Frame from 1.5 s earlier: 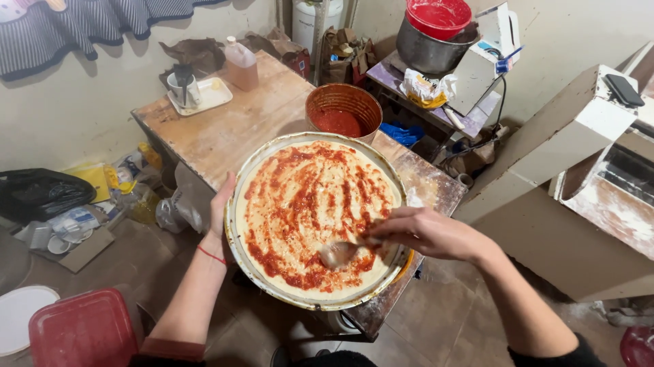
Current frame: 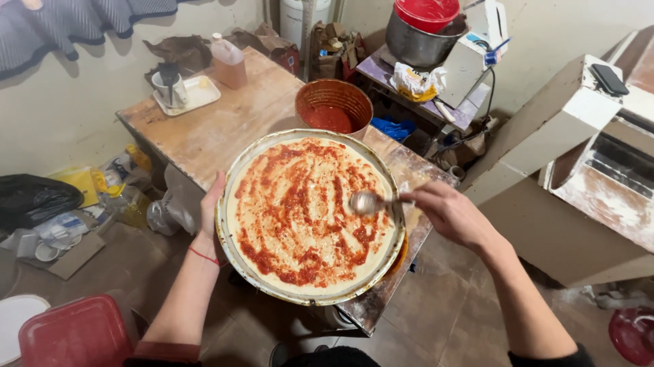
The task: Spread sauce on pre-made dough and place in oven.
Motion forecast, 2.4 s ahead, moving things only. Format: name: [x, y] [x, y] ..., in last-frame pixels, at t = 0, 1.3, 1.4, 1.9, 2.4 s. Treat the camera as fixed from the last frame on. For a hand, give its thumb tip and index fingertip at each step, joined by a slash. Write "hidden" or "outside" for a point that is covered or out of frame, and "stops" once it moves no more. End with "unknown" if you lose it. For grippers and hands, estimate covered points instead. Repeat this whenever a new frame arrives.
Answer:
round pizza pan with sauced dough: [310, 215] [325, 213] [325, 212] [283, 201] [341, 197]
metal spoon: [381, 202] [342, 252] [348, 241] [400, 216] hidden
left hand: [220, 170]/[261, 170] [241, 175]/[279, 174] [240, 175]/[278, 174] [187, 190]/[225, 174] [252, 165]/[292, 157]
right hand: [419, 210]/[399, 200] [384, 255]/[366, 237] [388, 249]/[371, 232] [424, 232]/[416, 220] [425, 253]/[425, 239]

